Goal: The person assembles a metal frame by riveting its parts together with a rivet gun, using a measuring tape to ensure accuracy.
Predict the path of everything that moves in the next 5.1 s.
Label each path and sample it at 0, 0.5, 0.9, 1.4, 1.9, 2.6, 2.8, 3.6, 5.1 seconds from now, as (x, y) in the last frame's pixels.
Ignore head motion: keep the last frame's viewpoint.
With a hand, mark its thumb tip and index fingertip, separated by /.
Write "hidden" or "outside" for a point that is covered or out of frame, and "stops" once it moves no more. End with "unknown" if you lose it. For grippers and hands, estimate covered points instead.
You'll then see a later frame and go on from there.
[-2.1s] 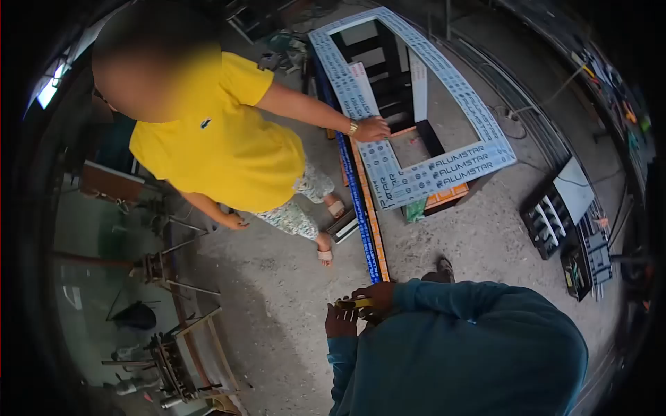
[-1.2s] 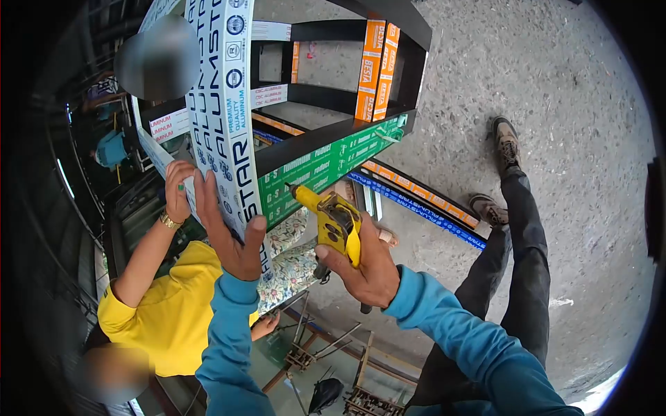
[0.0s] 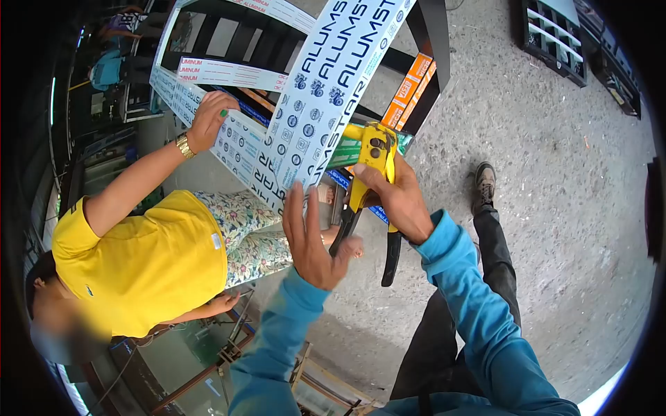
yellow hand rivet gun: (373, 177) (342, 192) (353, 190) (332, 214) (573, 310) (642, 212) hidden hidden hidden
left hand: (361, 229)/(314, 178) (349, 253)/(327, 222) (337, 243)/(316, 219) (357, 240)/(339, 218) (467, 313)/(445, 295) outside/(307, 1) outside/(304, 18) outside/(416, 5) outside
right hand: (359, 174)/(362, 155) (342, 173)/(344, 176) (344, 215)/(350, 197) (343, 189)/(350, 181) (570, 324)/(572, 319) (624, 216)/(626, 204) (628, 127)/(627, 117) unknown

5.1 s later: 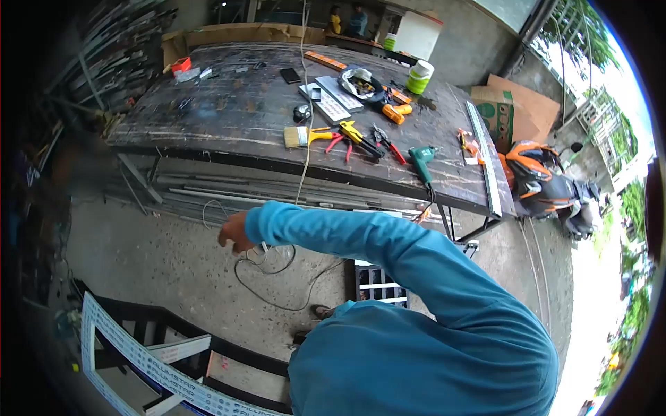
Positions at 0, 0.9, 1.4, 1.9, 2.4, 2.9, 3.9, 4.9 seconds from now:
left hand: (274, 403)/(271, 408) outside outside outside outside outside outside outside
right hand: (235, 253)/(222, 243) (311, 291)/(305, 287) (244, 317)/(241, 306) outside/(230, 394) outside/(230, 396) outside/(228, 395) outside/(232, 403) outside

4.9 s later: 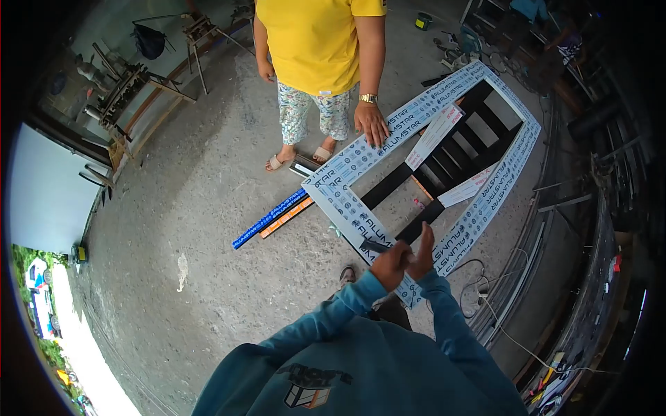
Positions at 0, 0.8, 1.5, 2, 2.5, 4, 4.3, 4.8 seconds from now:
crumpled wad of protective film: (377, 248) (559, 344) (439, 282) (447, 247) (363, 167) (424, 269) stops
short printed protective film strip: (354, 224) (354, 224) (354, 224) (366, 228) (336, 189) hidden hidden hidden
left hand: (408, 259)/(408, 255) (374, 249)/(376, 246) (381, 248)/(380, 242) (403, 248)/(406, 244) (305, 188)/(299, 184) (305, 185)/(301, 186) (306, 184)/(302, 183) (314, 178)/(309, 179)
right hand: (402, 250)/(425, 224) (570, 349)/(570, 340) (412, 293)/(413, 290) (438, 253)/(440, 237) (356, 181)/(357, 184) (438, 278)/(442, 267) stops

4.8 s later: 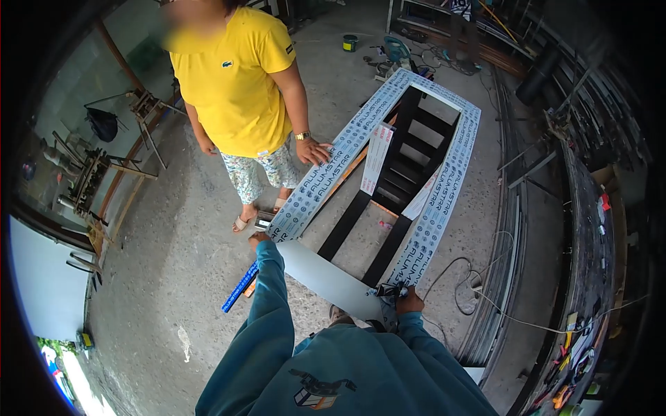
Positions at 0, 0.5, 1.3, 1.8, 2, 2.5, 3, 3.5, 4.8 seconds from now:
crumpled wad of protective film: (392, 292) (391, 290) (420, 292) hidden hidden hidden hidden (457, 90) (441, 88)
long printed protective film strip: (341, 154) (357, 135) (365, 137) (390, 120) (382, 116) (385, 106) (412, 85) (408, 85) (453, 69)
left hand: (267, 236)/(264, 238) (325, 170)/(331, 171) (337, 225)/(332, 227) (367, 190)/(358, 204) (367, 190)/(363, 205) (357, 169)/(357, 182) (416, 155)/(408, 162) (408, 146)/(401, 153) (530, 42)/(527, 41)
right hand: (403, 294)/(407, 288) (401, 294)/(408, 287) (421, 302)/(423, 298) unknown

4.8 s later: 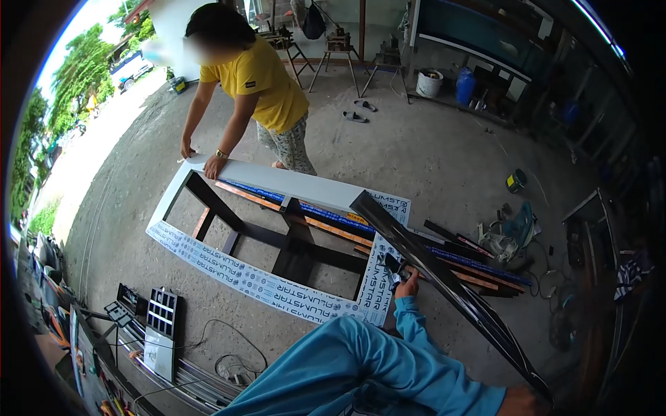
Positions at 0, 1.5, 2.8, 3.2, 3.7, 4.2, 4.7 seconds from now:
crumpled wad of protective film: (395, 267) (368, 237) (266, 285) (263, 285) (263, 285) (264, 283) (282, 279)
long printed protective film strip: (432, 270) (377, 219) hidden hidden hidden hidden hidden
short printed protective film strip: (383, 265) (383, 265) (383, 265) (383, 265) (383, 265) (383, 265) (374, 289)
left hand: outside/(538, 415) (371, 257)/(358, 251) (293, 297)/(286, 289) (293, 297)/(287, 289) (295, 299)/(287, 291) (293, 296)/(287, 289) (300, 303)/(299, 295)
right hand: (402, 280)/(410, 270) (382, 271)/(374, 255) (412, 206)/(412, 194) (413, 201)/(414, 195) (410, 209)/(407, 190) (404, 210)/(403, 205) (386, 267)/(387, 265)

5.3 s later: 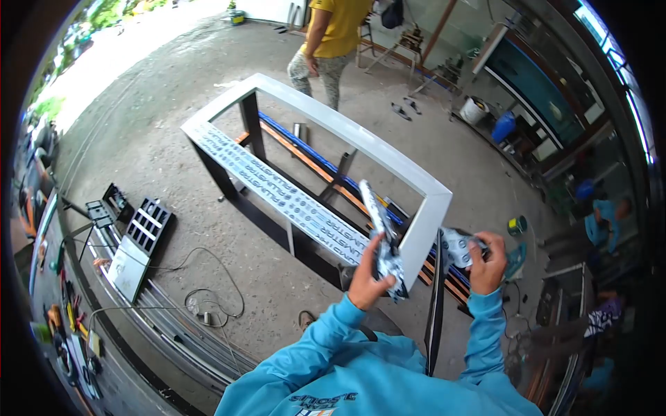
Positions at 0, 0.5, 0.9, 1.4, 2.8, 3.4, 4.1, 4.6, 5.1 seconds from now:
crumpled wad of protective film: (385, 250) (232, 278) (183, 212) (216, 169) (220, 171) (222, 177) (224, 188) (213, 191) (219, 195)
short printed protective film strip: (456, 250) (287, 281) hidden hidden hidden hidden hidden hidden hidden
long printed protective film strip: (286, 198) (286, 198) (286, 198) (286, 198) (240, 161) (261, 188) (305, 223) (333, 288) (413, 340)
left hand: (396, 276)/(378, 236) (250, 289)/(235, 278) (192, 215)/(190, 220) (213, 149)/(214, 160) (214, 149)/(215, 162) (215, 155)/(212, 167) (222, 162)/(224, 174) (218, 162)/(212, 174) (217, 161)/(212, 178)
right hand: (477, 245)/(481, 239) (328, 239)/(319, 229) (202, 133)/(192, 123) (188, 126)/(172, 121) (198, 114)/(195, 111) (233, 137)/(237, 139) (268, 180)/(265, 179) (433, 289)/(431, 287) (490, 338)/(503, 354)

